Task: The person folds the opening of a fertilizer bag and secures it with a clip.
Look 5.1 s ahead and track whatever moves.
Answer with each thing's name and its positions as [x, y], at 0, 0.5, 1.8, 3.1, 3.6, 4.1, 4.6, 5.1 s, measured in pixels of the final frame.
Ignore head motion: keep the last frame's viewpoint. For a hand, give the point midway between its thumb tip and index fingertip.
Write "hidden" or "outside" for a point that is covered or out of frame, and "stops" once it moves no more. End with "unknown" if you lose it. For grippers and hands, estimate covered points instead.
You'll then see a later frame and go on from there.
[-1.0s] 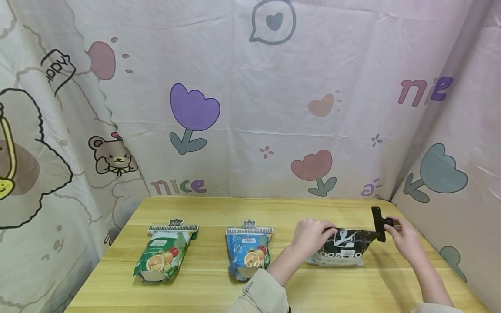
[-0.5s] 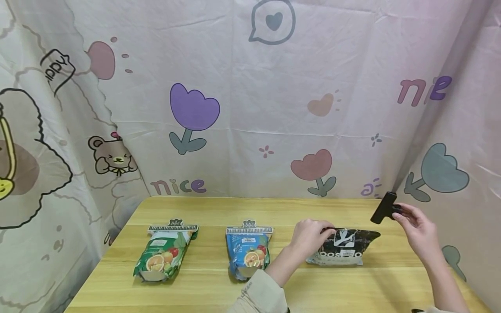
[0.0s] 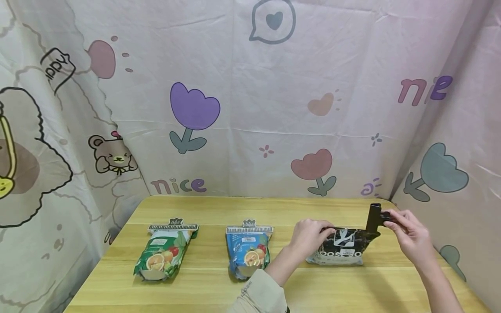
black and white fertilizer bag: [341, 246] [341, 246] [339, 246] [338, 244] [338, 243] [337, 239] [333, 237] [334, 242]
black bag clip: [375, 217] [372, 218] [354, 226] [354, 223] [353, 222] [349, 216] [343, 212] [335, 217]
left hand: [333, 231] [333, 231] [333, 230] [318, 229] [313, 228] [317, 242] [313, 245] [316, 253]
right hand: [385, 218] [381, 219] [359, 228] [366, 237] [356, 240] [357, 237] [351, 236] [349, 236]

